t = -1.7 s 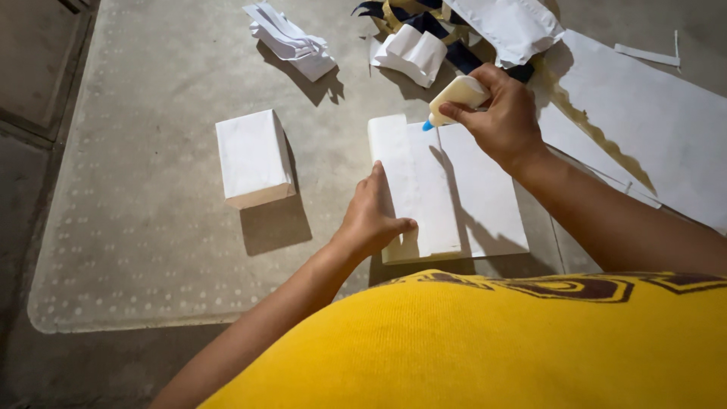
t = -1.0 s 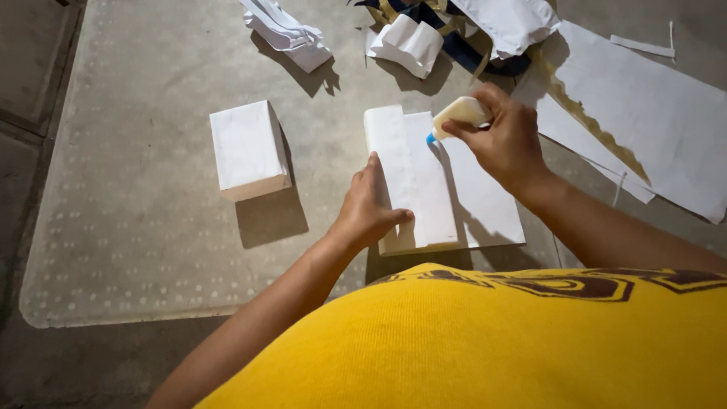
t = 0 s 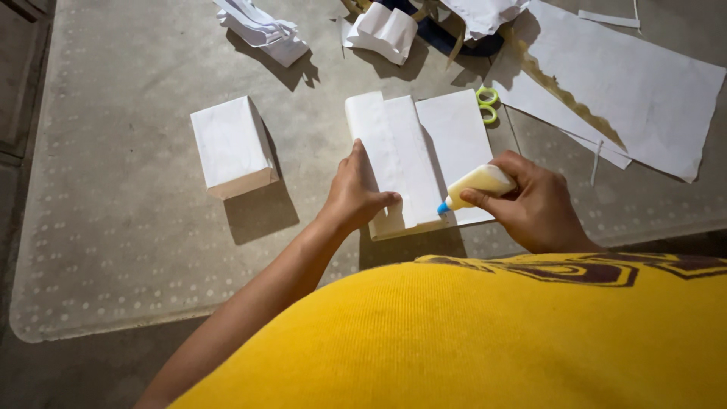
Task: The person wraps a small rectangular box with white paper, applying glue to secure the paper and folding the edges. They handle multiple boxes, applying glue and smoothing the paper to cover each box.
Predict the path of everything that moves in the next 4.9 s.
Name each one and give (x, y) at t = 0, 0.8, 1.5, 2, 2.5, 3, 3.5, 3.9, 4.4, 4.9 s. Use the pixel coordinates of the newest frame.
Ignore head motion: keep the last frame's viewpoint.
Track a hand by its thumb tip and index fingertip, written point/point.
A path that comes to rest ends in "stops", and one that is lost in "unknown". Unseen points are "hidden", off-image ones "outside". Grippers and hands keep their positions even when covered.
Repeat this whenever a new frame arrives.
white glue bottle with blue tip: (478, 186) (428, 64) (446, 102) (544, 179) (538, 173) stops
left hand: (400, 201)/(352, 140) (398, 203)/(351, 141) (397, 201)/(349, 141) (396, 202)/(349, 139) (395, 202)/(348, 140) (394, 205)/(357, 147) (396, 211)/(347, 148) (396, 211)/(347, 148) (390, 199)/(374, 165) (403, 203)/(381, 182)
right hand: (466, 191)/(480, 179) (425, 76)/(448, 71) (441, 115)/(455, 105) (535, 152)/(534, 145) (465, 157)/(482, 151) (450, 173)/(449, 162) (414, 191)/(408, 160) (407, 196)/(403, 153) (412, 177)/(398, 169) (425, 178)/(410, 152)

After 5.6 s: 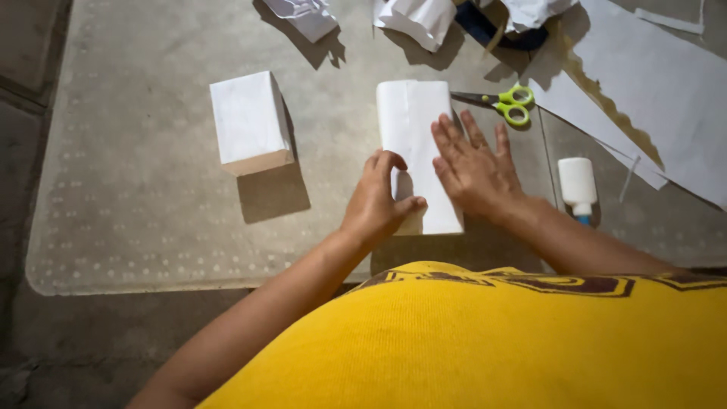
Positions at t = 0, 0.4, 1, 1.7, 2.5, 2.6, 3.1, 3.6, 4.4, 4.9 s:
white glue bottle with blue tip: (578, 185) (578, 185) (578, 185) (578, 185) (578, 185) (578, 185) (578, 185) (578, 185) (594, 137) (484, 130)
long box wrapped in white paper: (420, 157) (422, 158) (419, 154) (421, 157) (419, 154) (423, 153) (415, 161) (426, 141) (445, 146) (437, 160)
left hand: (425, 203)/(405, 164) (425, 203)/(410, 155) (424, 200)/(407, 150) (425, 203)/(408, 152) (416, 200)/(393, 138) (409, 198)/(396, 140) (402, 97)/(394, 60) (372, 144)/(345, 95) (382, 149)/(387, 140) (379, 126)/(369, 128)
right hand: (437, 161)/(438, 123) (435, 112)/(438, 73) (438, 193)/(435, 152) (440, 148)/(436, 110) (423, 197)/(414, 156) (430, 216)/(418, 175) (502, 236)/(499, 232) (515, 136)/(511, 133) (590, 122)/(602, 123) (473, 120)/(492, 110)

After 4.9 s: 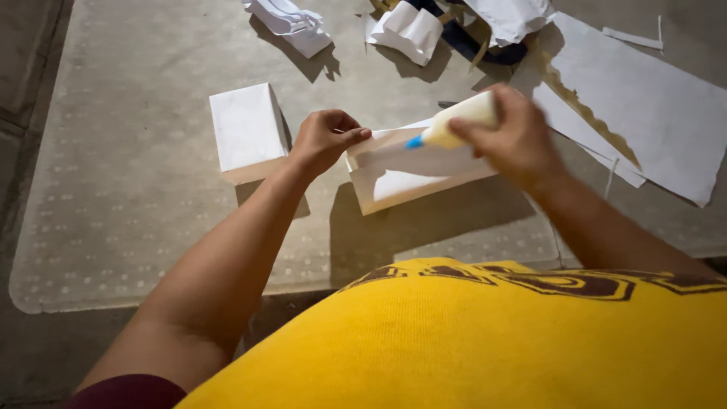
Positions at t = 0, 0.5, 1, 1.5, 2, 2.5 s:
white glue bottle with blue tip: (460, 122) (394, 142) (439, 132) (500, 114) (529, 105) (466, 124)
right hand: (455, 126)/(473, 116) (390, 152)/(413, 125) (429, 138)/(452, 121) (486, 117)/(513, 102) (514, 108)/(546, 82) (452, 132)/(471, 110)

